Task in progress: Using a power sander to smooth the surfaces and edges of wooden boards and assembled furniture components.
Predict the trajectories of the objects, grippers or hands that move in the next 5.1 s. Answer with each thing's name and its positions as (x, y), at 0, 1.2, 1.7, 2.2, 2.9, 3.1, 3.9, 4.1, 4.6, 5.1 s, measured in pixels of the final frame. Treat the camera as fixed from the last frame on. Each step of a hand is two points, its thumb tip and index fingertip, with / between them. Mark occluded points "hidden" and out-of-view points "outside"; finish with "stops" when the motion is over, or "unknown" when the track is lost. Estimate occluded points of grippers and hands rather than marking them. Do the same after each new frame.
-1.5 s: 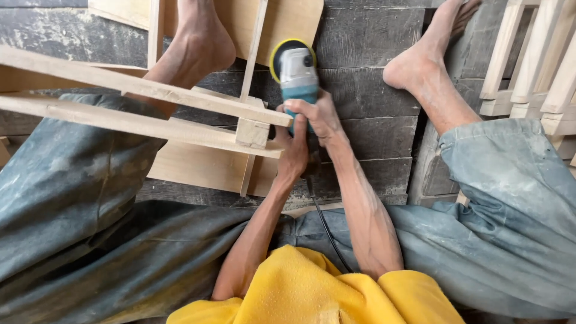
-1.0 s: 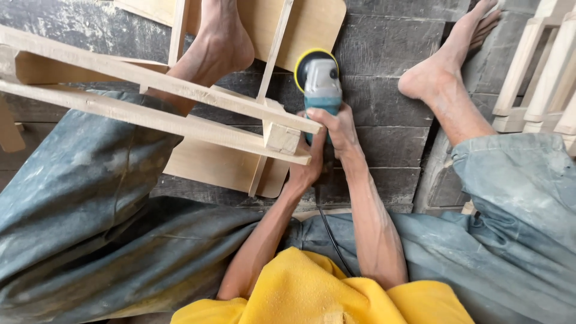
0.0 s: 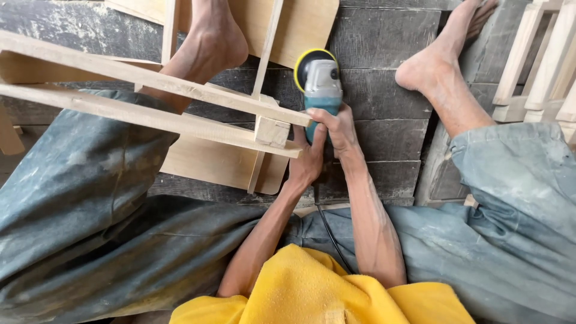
teal corded power sander: (321, 105) (336, 107) (332, 97) (307, 94) (323, 100) (329, 99) (323, 102) (333, 106) (325, 102) (335, 103)
left hand: (328, 124)/(312, 110) (343, 124)/(331, 116) (335, 111)/(320, 98) (309, 101)/(288, 95) (331, 115)/(320, 114) (338, 118)/(325, 107) (328, 114)/(316, 108) (335, 123)/(323, 113) (325, 112)/(312, 102) (338, 119)/(330, 113)
right hand: (305, 114)/(314, 105) (307, 117)/(321, 105) (310, 102)/(322, 93) (286, 103)/(296, 96) (302, 105)/(310, 96) (309, 100)/(321, 92) (303, 108)/(313, 99) (307, 108)/(320, 99) (306, 106)/(315, 100) (309, 105)/(328, 97)

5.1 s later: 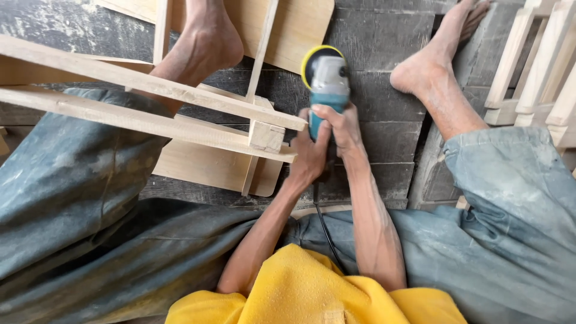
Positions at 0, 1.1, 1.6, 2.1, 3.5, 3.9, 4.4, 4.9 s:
teal corded power sander: (328, 103) (427, 128) (413, 161) (468, 188) (425, 135) (412, 125) (408, 118) (395, 88)
small wooden folding desk chair: (214, 99) (214, 99) (212, 92) (208, 82) hidden (268, 46) (289, 57) (289, 57)
left hand: (331, 119)/(323, 112) (291, 96)/(311, 65) unknown
right hand: (302, 105)/(320, 96) (429, 126)/(411, 106) (435, 155)/(424, 135) (480, 193)/(455, 157) (421, 142)/(403, 115) (413, 125)/(391, 106) (418, 112)/(384, 98) (396, 75)/(381, 76)

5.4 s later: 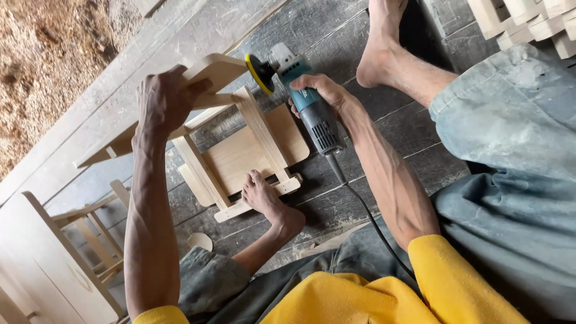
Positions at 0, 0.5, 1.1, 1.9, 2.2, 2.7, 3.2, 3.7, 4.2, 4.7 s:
teal corded power sander: (304, 95) (306, 94) (302, 91) (301, 91) (319, 90) (320, 117) (290, 168) (295, 183) (305, 169) (312, 162)
small wooden folding desk chair: (216, 126) (219, 122) (218, 122) (217, 121) (222, 141) (225, 166) (229, 169) (241, 150) (262, 100) (254, 105)
left hand: (212, 83)/(194, 84) (211, 80)/(193, 84) (211, 81)/(194, 86) (211, 84)/(191, 88) (223, 103)/(215, 97) (283, 170)/(272, 143) (295, 186)/(272, 177) (295, 174)/(278, 167) (321, 131)/(306, 118) (312, 140)/(298, 124)
right hand: (292, 87)/(293, 90) (293, 87)/(294, 90) (290, 86)/(293, 89) (289, 86)/(291, 89) (311, 82)/(302, 82) (320, 110)/(298, 92) (282, 172)/(269, 142) (292, 197)/(277, 148) (295, 178)/(286, 140) (304, 163)/(301, 148)

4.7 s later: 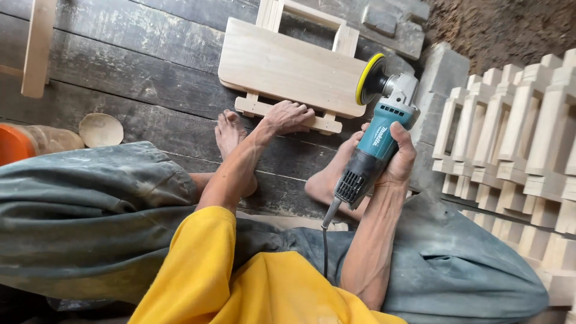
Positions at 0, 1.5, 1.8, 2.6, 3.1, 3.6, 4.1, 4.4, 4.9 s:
teal corded power sander: (382, 133) (228, 88) (216, 85) (288, 104) (352, 115) (326, 101) (237, 77) (303, 95) (370, 104)
left hand: (309, 132)/(311, 112) (220, 97)/(221, 99) (206, 94)/(212, 94) (281, 114)/(279, 110) (349, 119)/(343, 118) (316, 106)/(315, 113) (225, 86)/(231, 88) (298, 99)/(299, 107) (355, 109)/(349, 111)
right hand: (390, 127)/(371, 121) (209, 88)/(223, 92) (204, 87)/(217, 93) (266, 102)/(277, 107) (340, 107)/(350, 118) (310, 97)/(324, 113) (221, 77)/(230, 88) (285, 94)/(296, 100) (361, 99)/(363, 112)

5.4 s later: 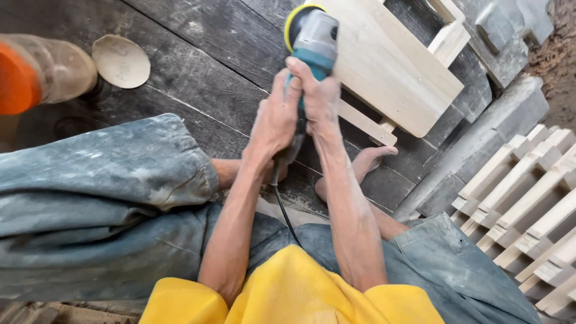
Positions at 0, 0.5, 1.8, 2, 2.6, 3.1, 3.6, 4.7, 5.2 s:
teal corded power sander: (310, 65) (333, 89) (332, 69) (388, 98) (419, 106) (355, 48) (440, 123) (351, 12) (428, 77)
left hand: (299, 83)/(297, 70) (324, 104)/(317, 90) (317, 84)/(309, 87) (383, 110)/(363, 102) (407, 122)/(402, 114) (343, 63)/(331, 64) (440, 128)/(419, 126) (345, 16)/(335, 27) (426, 84)/(404, 88)
right hand: (293, 62)/(301, 74) (309, 83)/(320, 87) (326, 66)/(321, 67) (365, 87)/(372, 91) (406, 94)/(402, 107) (333, 49)/(332, 57) (427, 109)/(423, 123) (335, 7)/(338, 18) (415, 68)/(412, 78)

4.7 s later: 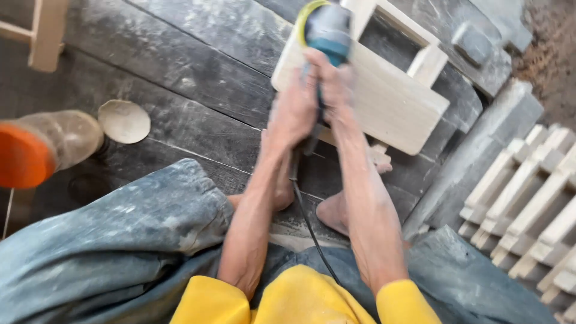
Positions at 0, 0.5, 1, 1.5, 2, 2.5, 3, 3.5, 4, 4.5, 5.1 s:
teal corded power sander: (326, 54) (412, 99) (455, 126) (317, 52) (464, 139) (439, 119) (427, 126) (432, 128) (453, 137) (434, 124) (404, 122)
left hand: (316, 63)/(314, 67) (408, 108)/(391, 110) (429, 132)/(420, 122) (316, 63)/(301, 60) (467, 148)/(443, 140) (429, 130)/(411, 124) (428, 136)/(413, 135) (431, 140)/(417, 134) (442, 146)/(430, 141) (436, 135)/(409, 129) (401, 138)/(388, 128)
right hand: (311, 50)/(316, 57) (398, 92)/(397, 100) (445, 113)/(440, 128) (301, 47)/(306, 54) (451, 125)/(441, 137) (443, 115)/(424, 120) (419, 122)/(406, 128) (421, 124)/(412, 130) (433, 124)/(430, 138) (418, 115)/(414, 125) (398, 122)/(387, 128)

